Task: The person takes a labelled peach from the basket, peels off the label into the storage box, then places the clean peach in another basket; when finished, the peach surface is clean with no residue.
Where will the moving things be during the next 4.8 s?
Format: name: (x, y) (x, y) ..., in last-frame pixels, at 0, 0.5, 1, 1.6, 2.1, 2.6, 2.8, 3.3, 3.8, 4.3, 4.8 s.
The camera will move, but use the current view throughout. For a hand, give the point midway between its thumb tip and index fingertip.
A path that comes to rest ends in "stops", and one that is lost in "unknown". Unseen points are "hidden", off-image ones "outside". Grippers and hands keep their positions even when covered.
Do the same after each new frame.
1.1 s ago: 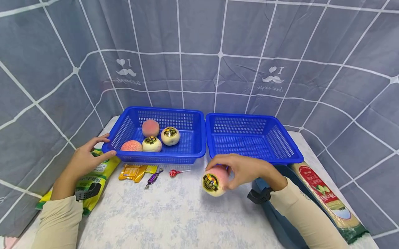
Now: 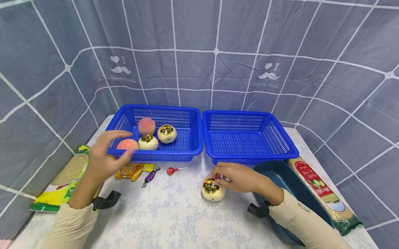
pink and cream peach: (213, 190) (215, 188) (215, 184) (214, 182) (214, 182) (214, 182) (214, 182) (214, 182) (216, 180) (225, 122) (224, 135)
black and gold label: (211, 186) (215, 186) (217, 186) (241, 176) (264, 182) stops
right hand: (212, 182) (217, 182) (219, 180) (244, 172) (264, 178) (262, 180) (261, 181) (264, 182) (273, 162) (287, 148) (288, 149)

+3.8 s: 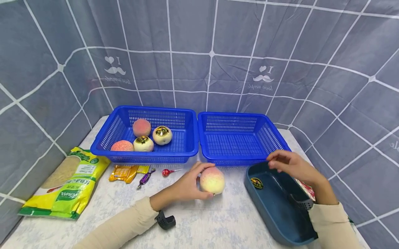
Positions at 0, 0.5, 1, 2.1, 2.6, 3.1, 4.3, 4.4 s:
pink and cream peach: (212, 181) (221, 123) (220, 137) (222, 145) stops
cream peach with pink blush: (162, 136) (162, 136) (162, 136) (162, 136) (162, 136) (162, 136) (165, 128) (167, 126)
black and gold label: (161, 131) (161, 131) (161, 131) (161, 131) (161, 131) (161, 131) (165, 123) (167, 121)
left hand: (212, 179) (219, 123) (218, 135) (144, 128) (94, 148) (98, 147) stops
right hand: (268, 163) (281, 149) (282, 150) (284, 149) (280, 137) (202, 106) (161, 128) (163, 127)

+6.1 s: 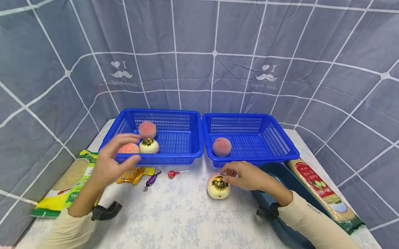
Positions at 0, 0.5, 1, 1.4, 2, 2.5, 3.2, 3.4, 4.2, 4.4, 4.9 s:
cream peach with pink blush: (218, 187) (218, 186) (217, 186) (217, 185) (217, 185) (217, 185) (220, 189) (226, 165) (219, 123) (219, 124) (220, 132)
black and gold label: (219, 183) (219, 184) (218, 184) (258, 176) (272, 182) stops
left hand: (139, 153) (216, 185) (216, 186) (216, 185) (216, 185) (216, 185) (219, 185) (222, 163) (217, 121) (217, 123) (216, 129)
right hand: (220, 179) (221, 181) (221, 181) (259, 173) (275, 179) (276, 176) (287, 148) (289, 148) stops

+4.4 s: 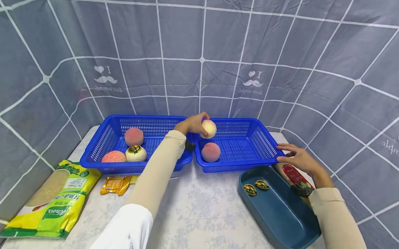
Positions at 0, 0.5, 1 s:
cream peach with pink blush: (208, 129) (209, 136) (207, 139)
left hand: (206, 128) (205, 134) (196, 129)

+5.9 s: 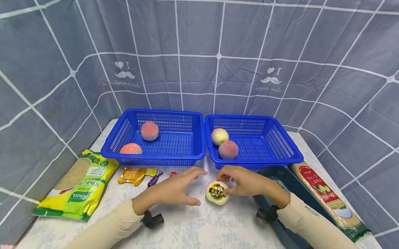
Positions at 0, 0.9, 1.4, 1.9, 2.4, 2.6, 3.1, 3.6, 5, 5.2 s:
pale cream peach: (217, 192) (217, 189) (216, 187) (216, 186) (216, 186) (216, 186) (216, 186) (226, 169) (244, 153) (244, 153)
black and gold label: (217, 192) (220, 190) (230, 189) (273, 199) (273, 202) stops
left hand: (201, 188) (216, 192) (215, 190) (215, 189) (215, 188) (215, 188) (215, 189) (225, 169) (246, 143) (232, 141)
right hand: (219, 189) (222, 185) (235, 185) (275, 194) (271, 199) (271, 198) (289, 152) (293, 155) stops

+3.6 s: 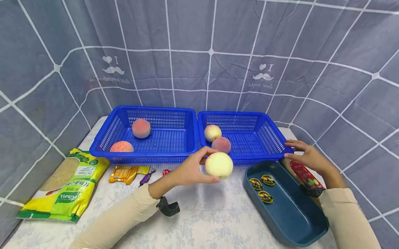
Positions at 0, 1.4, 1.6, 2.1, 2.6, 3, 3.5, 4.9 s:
pale cream peach: (219, 166) (238, 150) stops
left hand: (218, 166) (239, 139) (225, 137) (112, 143) (98, 149) stops
right hand: (284, 150) (285, 150) (285, 151) (285, 150) (254, 123) (180, 103) (143, 119) (144, 131)

